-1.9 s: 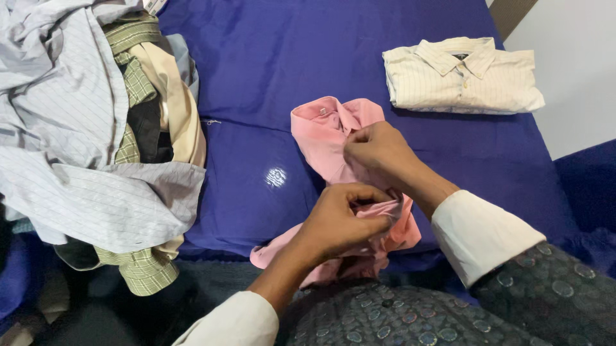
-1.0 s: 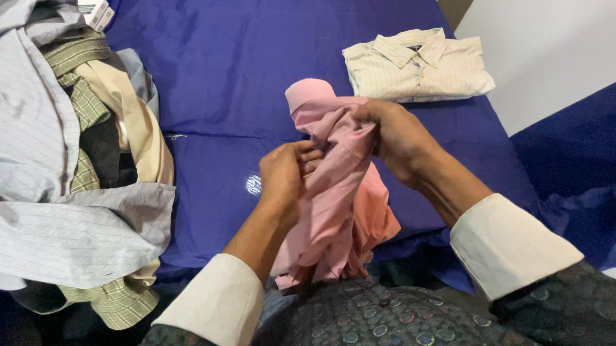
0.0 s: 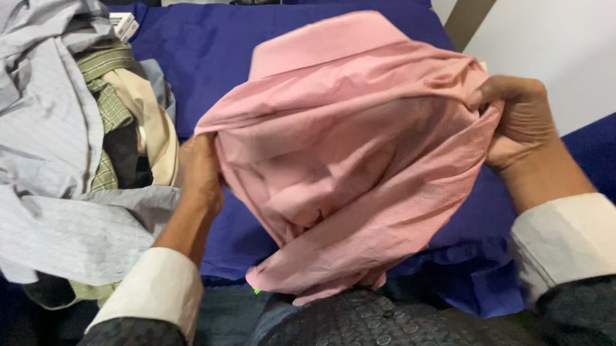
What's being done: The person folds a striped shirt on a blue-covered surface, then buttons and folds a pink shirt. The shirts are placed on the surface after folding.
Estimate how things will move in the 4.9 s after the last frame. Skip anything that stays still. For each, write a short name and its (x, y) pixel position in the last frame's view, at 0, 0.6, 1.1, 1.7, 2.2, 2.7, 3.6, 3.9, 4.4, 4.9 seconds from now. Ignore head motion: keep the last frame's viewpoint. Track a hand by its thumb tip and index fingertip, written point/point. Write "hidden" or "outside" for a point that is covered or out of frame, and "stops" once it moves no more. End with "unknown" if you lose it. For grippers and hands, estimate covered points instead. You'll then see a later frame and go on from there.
pink long-sleeved shirt: (346, 159) (297, 185) (301, 203) (332, 189) (311, 142) (304, 140) (306, 142) (312, 150) (317, 150) (322, 160)
left hand: (207, 121)/(225, 128) (171, 164)/(166, 158) (139, 186)/(153, 189) (158, 148)/(168, 148) unknown
right hand: (476, 90)/(464, 81) (438, 112)/(443, 115) (448, 124)/(450, 119) (482, 112)/(483, 103) (401, 48)/(408, 37) unknown

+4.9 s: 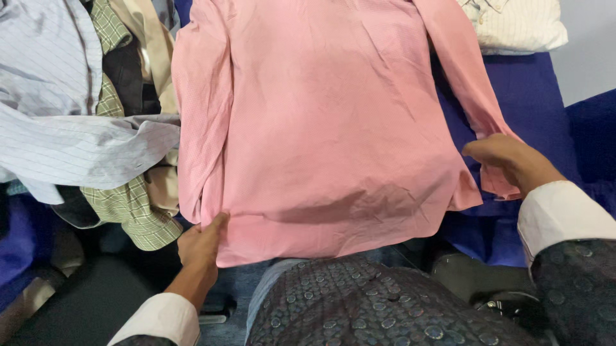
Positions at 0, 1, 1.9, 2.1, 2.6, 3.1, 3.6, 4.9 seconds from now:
pink long-sleeved shirt: (332, 115) (332, 96) (344, 95) (340, 96) (331, 93) (337, 104) (376, 121) (390, 93)
left hand: (228, 215)/(223, 228) (212, 203)/(200, 204) (191, 192)/(191, 196) (200, 194)/(198, 198) (194, 194)/(169, 200) (154, 172)/(156, 188) (256, 52)/(249, 82) (325, 183)/(322, 181)
right hand: (467, 150)/(468, 154) (445, 176)/(456, 168) (501, 166)/(503, 166) (491, 163)/(494, 168) (453, 148)/(464, 137) (324, 153)/(320, 150) (246, 172)/(253, 156) (318, 147)/(317, 151)

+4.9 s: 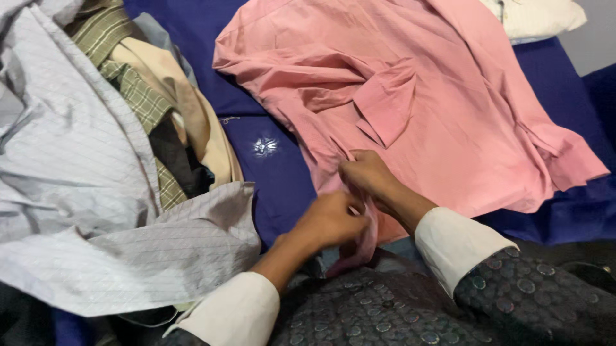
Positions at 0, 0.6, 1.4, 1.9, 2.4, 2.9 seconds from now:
pink long-sleeved shirt: (409, 106) (366, 96) (352, 88) (355, 90) (357, 96) (345, 91)
left hand: (364, 216)/(357, 211) (207, 54)/(209, 55) (259, 44)/(259, 30) (254, 56)/(242, 41) (255, 47)/(249, 49) (249, 42)/(239, 40)
right hand: (341, 174)/(341, 178) (362, 182)/(365, 185) (402, 201)/(400, 194) (353, 127)/(355, 136) (363, 95)/(368, 108) (462, 76)/(450, 75)

